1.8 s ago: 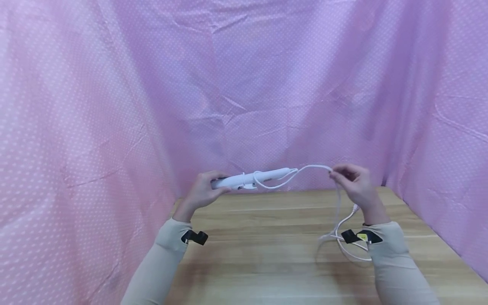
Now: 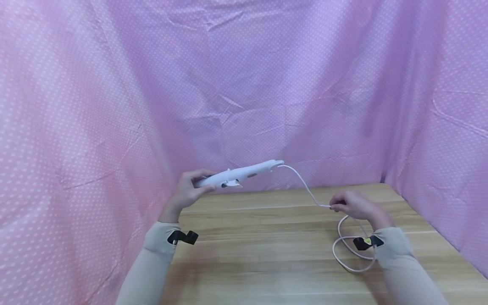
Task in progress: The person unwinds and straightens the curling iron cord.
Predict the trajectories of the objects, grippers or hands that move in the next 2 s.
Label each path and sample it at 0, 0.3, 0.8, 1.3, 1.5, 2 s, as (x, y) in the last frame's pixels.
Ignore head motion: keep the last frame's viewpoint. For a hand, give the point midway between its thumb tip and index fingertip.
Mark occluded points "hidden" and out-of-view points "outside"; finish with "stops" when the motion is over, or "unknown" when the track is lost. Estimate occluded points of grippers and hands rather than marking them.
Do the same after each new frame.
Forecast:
white curling iron: (239, 174) (226, 159) (213, 159) (199, 172) (202, 184) (207, 209)
white power cord with plug: (335, 208) (338, 216) (365, 186) (384, 184) (379, 188) (355, 198)
left hand: (213, 183) (205, 173) (193, 173) (180, 186) (185, 198) (192, 222)
right hand: (333, 211) (337, 219) (364, 191) (386, 187) (377, 190) (359, 204)

